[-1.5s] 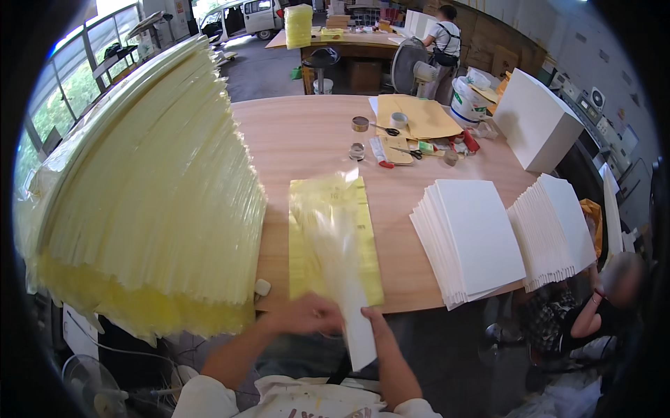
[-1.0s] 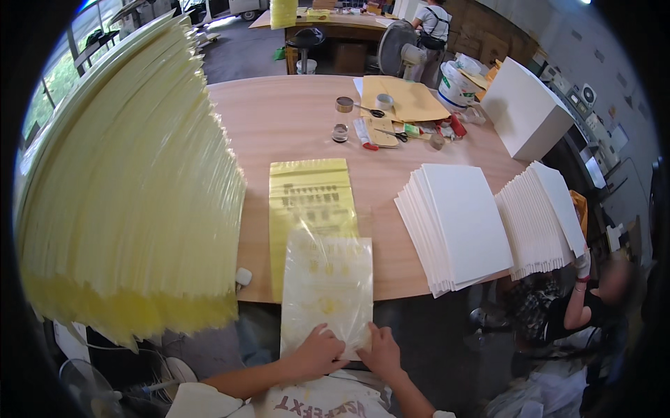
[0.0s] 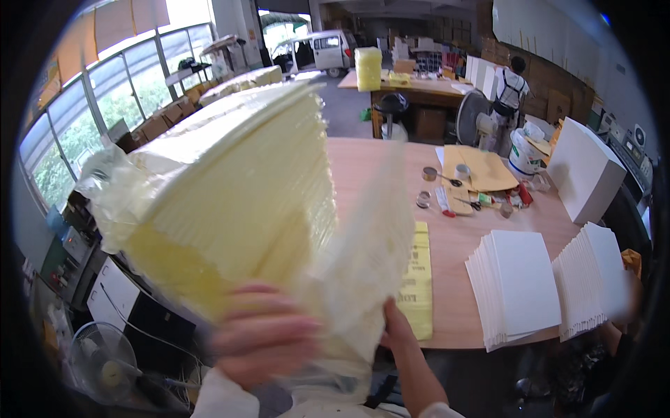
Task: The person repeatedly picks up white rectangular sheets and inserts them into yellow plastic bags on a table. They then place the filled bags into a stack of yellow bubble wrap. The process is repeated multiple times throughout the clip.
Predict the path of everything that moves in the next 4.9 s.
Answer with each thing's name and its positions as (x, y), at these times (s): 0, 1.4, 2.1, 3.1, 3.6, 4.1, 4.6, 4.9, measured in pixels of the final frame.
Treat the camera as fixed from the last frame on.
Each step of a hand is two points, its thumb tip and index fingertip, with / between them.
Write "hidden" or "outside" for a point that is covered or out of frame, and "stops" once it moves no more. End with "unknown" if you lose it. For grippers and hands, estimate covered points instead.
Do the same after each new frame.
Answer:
white paper sheet: (526, 280) (526, 280) (526, 280) (526, 280) (522, 279) (451, 344) (421, 330) (414, 357)
yellow plastic bag: (417, 280) (417, 280) (396, 274) (414, 277) (405, 280) (390, 278) (390, 278) (391, 270)
left hand: (310, 346)/(308, 340) (390, 339)/(385, 334) (362, 268)/(369, 271) (412, 328)/(405, 329) (438, 343)/(432, 341) (427, 336)/(429, 335) (409, 331)/(410, 333) (360, 262)/(382, 271)
right hand: (385, 296)/(366, 293) (396, 368)/(392, 369) (413, 325)/(419, 325) (493, 346)/(502, 343) (519, 326)/(522, 326) (484, 372)/(474, 369) (420, 354)/(415, 346) (432, 394)/(425, 373)

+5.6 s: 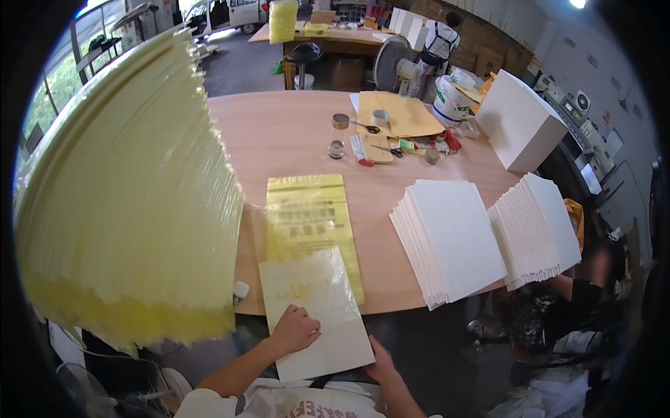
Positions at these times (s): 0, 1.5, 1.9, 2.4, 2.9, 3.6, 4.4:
white paper sheet: (314, 313) (66, 102) hidden hidden hidden hidden hidden
yellow plastic bag: (304, 274) (43, 126) hidden hidden hidden hidden hidden
yellow plastic bag: (310, 222) (310, 222) (310, 222) (310, 222) (310, 222) (314, 236) (367, 302)
right hand: (360, 344)/(355, 339) (86, 136)/(87, 149) (222, 301)/(220, 296) (345, 336)/(344, 336) (319, 330)/(316, 330) (326, 293)/(328, 283) (339, 299)/(336, 292)

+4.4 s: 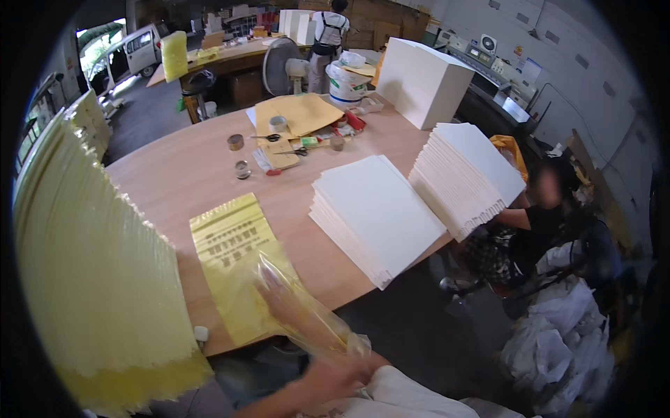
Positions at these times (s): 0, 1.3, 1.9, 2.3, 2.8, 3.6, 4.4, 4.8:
white paper sheet: (382, 211) (322, 294) (336, 306) (278, 309) (267, 327) (278, 324) hidden hidden
yellow plastic bag: (304, 308) (243, 269) (256, 285) (238, 273) (261, 313) (283, 322) hidden hidden
left hand: (360, 375)/(368, 367) (296, 313)/(291, 297) (223, 281)/(245, 278) (248, 323)/(262, 329) (318, 377)/(319, 364) (275, 392)/(275, 370) unknown
right hand: (289, 312)/(284, 307) (354, 317)/(348, 305) (345, 335)/(334, 321) (297, 324)/(283, 331) (326, 349)/(325, 332) (361, 370)/(358, 361) unknown

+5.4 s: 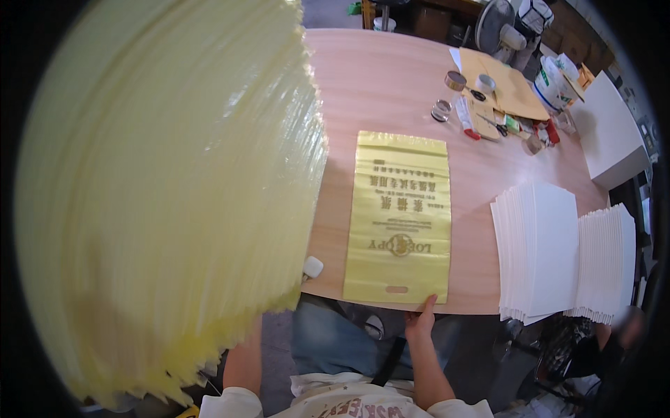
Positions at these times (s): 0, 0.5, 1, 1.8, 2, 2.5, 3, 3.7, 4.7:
white paper sheet: (553, 249) (553, 249) (553, 249) (553, 249) (553, 249) (553, 249) (553, 249) (553, 249) (496, 306)
tall stack of filled yellow bags: (167, 193) (190, 169) (226, 92) (294, 27) (301, 18) (323, 14) (331, 27) stops
small white charger with cable: (312, 268) (312, 268) (312, 268) (312, 268) (312, 268) (312, 268) (312, 268) (292, 232) (296, 237)
left hand: (244, 266)/(238, 259) (248, 252)/(244, 245) (274, 172)/(272, 167) (317, 63)/(315, 61) (319, 54)/(317, 52) (310, 92)/(312, 90) (313, 227)/(296, 207) (295, 236)/(276, 224) (477, 315)/(477, 310)
right hand: (436, 295)/(424, 294) (435, 299)/(423, 297) (433, 301)/(423, 300) (426, 318)/(420, 318) (430, 321)/(419, 316) (431, 311)/(422, 307) (431, 294)/(419, 295) (463, 340)/(462, 339) (533, 358)/(532, 348)

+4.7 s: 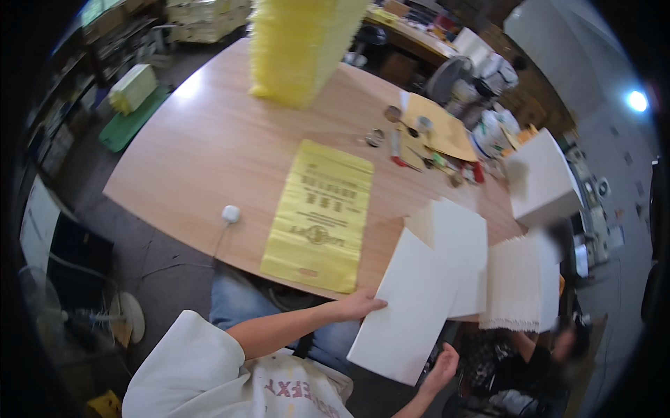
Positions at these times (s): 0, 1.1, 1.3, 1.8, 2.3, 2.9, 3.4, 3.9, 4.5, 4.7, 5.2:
white paper sheet: (406, 308) (351, 352) (330, 354) (320, 350) (328, 328) (311, 319) (293, 288) (319, 276) (329, 291) (310, 280) (309, 289)
yellow plastic bag: (322, 214) (322, 214) (322, 214) (322, 214) (323, 214) (319, 212) (318, 218) (329, 240) (343, 239) (319, 233) (313, 249)
left hand: (386, 306)/(387, 305) (308, 263)/(308, 258) (311, 279)/(307, 272) (310, 274)/(305, 272) (312, 259)/(309, 258) (316, 232)/(312, 227) (325, 271)/(319, 268) (290, 263)/(284, 274) (309, 290)/(303, 290) (311, 298)/(305, 301) (317, 299)/(306, 298)
right hand: (447, 351)/(446, 345) (364, 376)/(358, 359) (347, 375)/(339, 363) (341, 373)/(334, 359) (342, 342)/(336, 337) (337, 339)/(322, 325) (307, 288)/(303, 284) (327, 295)/(312, 292) (341, 307)/(313, 302) (340, 309)/(318, 303) (339, 354)/(332, 355)

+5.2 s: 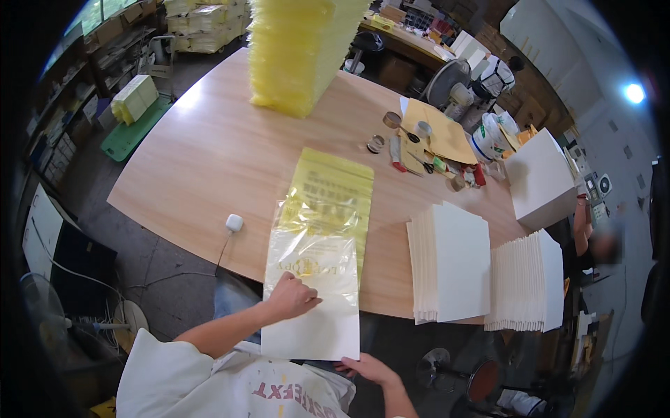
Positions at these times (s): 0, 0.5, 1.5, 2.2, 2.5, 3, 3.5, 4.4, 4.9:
white paper sheet: (312, 296) (322, 298) (310, 285) (186, 210) (197, 204) (204, 210) stops
yellow plastic bag: (314, 256) (328, 253) (320, 291) (192, 222) (202, 217) (200, 214) (198, 222) (198, 212) (199, 218)
left hand: (320, 305)/(309, 305) (323, 310)/(328, 295) (280, 350)/(295, 348) (169, 261)/(180, 260) (203, 261)/(205, 257) (201, 258)/(202, 258) (188, 290)/(187, 291) (204, 278)/(199, 260) (317, 281)/(311, 276)
right hand: (343, 360)/(336, 361) (369, 307)/(371, 299) (346, 344)/(334, 339) (206, 259)/(203, 262) (272, 328)/(268, 331) (297, 326)/(292, 328) (315, 330)/(309, 331) (304, 326)/(301, 327) (316, 331)/(312, 332)

